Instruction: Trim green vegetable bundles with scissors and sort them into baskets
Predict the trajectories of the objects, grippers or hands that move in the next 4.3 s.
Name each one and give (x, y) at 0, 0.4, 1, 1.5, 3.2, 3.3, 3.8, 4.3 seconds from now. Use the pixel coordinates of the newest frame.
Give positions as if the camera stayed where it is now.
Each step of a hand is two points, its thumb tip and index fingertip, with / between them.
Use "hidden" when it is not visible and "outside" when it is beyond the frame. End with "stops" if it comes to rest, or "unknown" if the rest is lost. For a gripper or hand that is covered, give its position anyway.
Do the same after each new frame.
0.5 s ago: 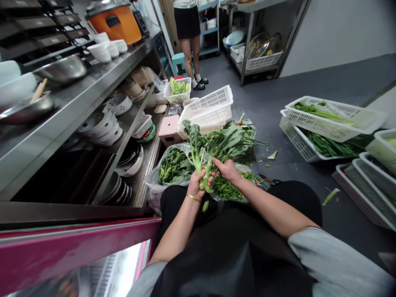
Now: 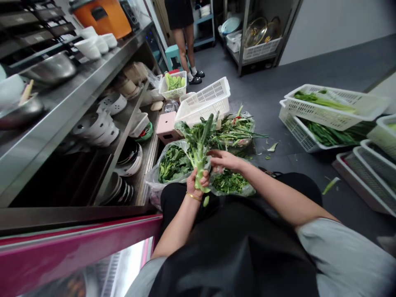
bunch of leafy green stalks: (199, 155) (195, 156) (199, 154) (196, 160) (200, 162) (198, 162) (209, 141) (205, 123)
left hand: (198, 166)/(202, 171) (202, 166)/(199, 167) (211, 169)/(203, 169) (204, 168)/(202, 168) (200, 172)/(206, 171) (199, 170)/(203, 170) (212, 159)/(211, 154) (178, 132)/(175, 135)
right hand: (210, 161)/(211, 160) (208, 155)/(210, 162) (211, 161)/(216, 169) (216, 172)/(215, 178) (213, 159)/(215, 166) (211, 176)/(214, 180) (208, 152)/(205, 153) (201, 130)/(200, 130)

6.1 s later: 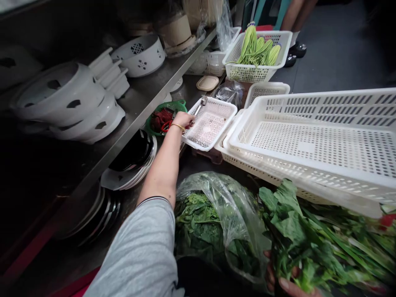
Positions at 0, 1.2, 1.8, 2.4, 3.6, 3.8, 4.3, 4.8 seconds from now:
small white perforated basket: (209, 123) hidden outside (391, 246) hidden outside outside outside

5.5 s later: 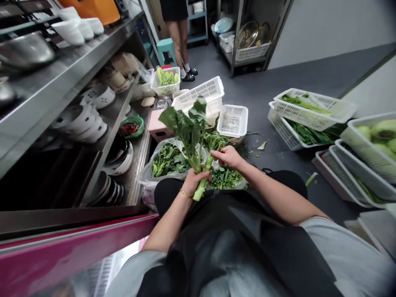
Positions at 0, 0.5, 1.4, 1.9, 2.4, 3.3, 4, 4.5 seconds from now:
bunch of leafy green stalks: (197, 148) (200, 153) (199, 145) (190, 131) (192, 133) (192, 137) (200, 146) (201, 152)
left hand: (210, 171)/(212, 169) (204, 166)/(213, 168) (203, 154)/(207, 154) (194, 143)/(196, 142) (197, 145)/(201, 146) (198, 145)/(202, 144) (206, 156)/(207, 154) (206, 157)/(208, 159)
right hand: (210, 150)/(217, 160) (220, 150)/(219, 157) (222, 131)/(222, 134) (229, 138)/(230, 141) unknown

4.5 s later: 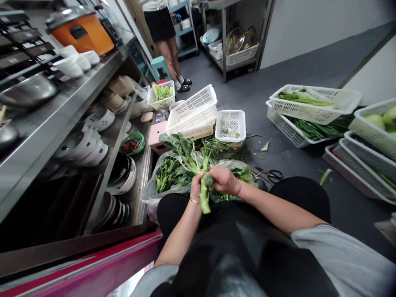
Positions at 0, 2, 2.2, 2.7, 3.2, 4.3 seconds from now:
bunch of leafy green stalks: (197, 167) (230, 153) (213, 157) (201, 162) (201, 163) (212, 168)
left hand: (203, 171)/(205, 173) (230, 170)/(232, 177) (214, 168)/(217, 175) (213, 178)/(207, 174) (212, 179)/(209, 174) (212, 182)/(211, 176)
right hand: (209, 173)/(214, 173) (250, 154)/(246, 159) (214, 170)/(219, 173) (213, 173)/(218, 171) unknown

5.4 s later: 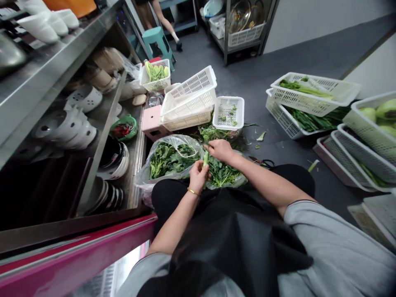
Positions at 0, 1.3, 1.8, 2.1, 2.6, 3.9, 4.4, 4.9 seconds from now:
bunch of leafy green stalks: (206, 155) (215, 171) (213, 168) (200, 170) (201, 155) hidden hidden hidden
bunch of leafy green stalks: hidden hidden hidden hidden hidden hidden (166, 160) (161, 153)
left hand: (210, 166)/(205, 165) (219, 177)/(214, 175) (221, 172)/(216, 172) (196, 160)/(203, 174) (199, 148)/(206, 154) (158, 165)/(158, 164) (165, 169)/(156, 162) (157, 164)/(153, 160)
right hand: (205, 150)/(212, 154) (210, 167)/(215, 166) (214, 152)/(219, 156) (220, 150)/(215, 155) (220, 117)/(221, 120) (235, 154)/(232, 153) (225, 154)/(225, 156) (228, 157)/(228, 159)

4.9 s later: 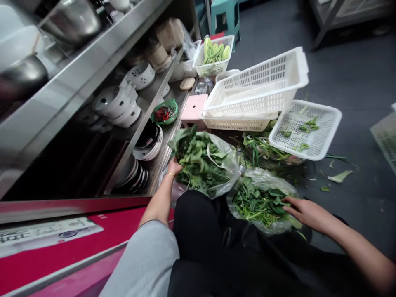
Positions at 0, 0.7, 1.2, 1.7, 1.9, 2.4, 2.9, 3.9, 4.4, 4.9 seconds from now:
bunch of leafy green stalks: (192, 153) (235, 156) (277, 210) (223, 191) (228, 188) (242, 188) (221, 186) (221, 212) (230, 213) (222, 218)
left hand: (184, 164)/(181, 157) (227, 204)/(228, 189) (253, 250)/(258, 246) (224, 209)/(229, 217) (234, 225)/(238, 224) (254, 234)/(248, 227) (215, 216)/(218, 218) (229, 238)/(232, 238) (236, 259)/(238, 255) (212, 250)/(218, 248)
right hand: (283, 204)/(280, 203) (254, 228)/(250, 208) (282, 246)/(288, 229) unknown

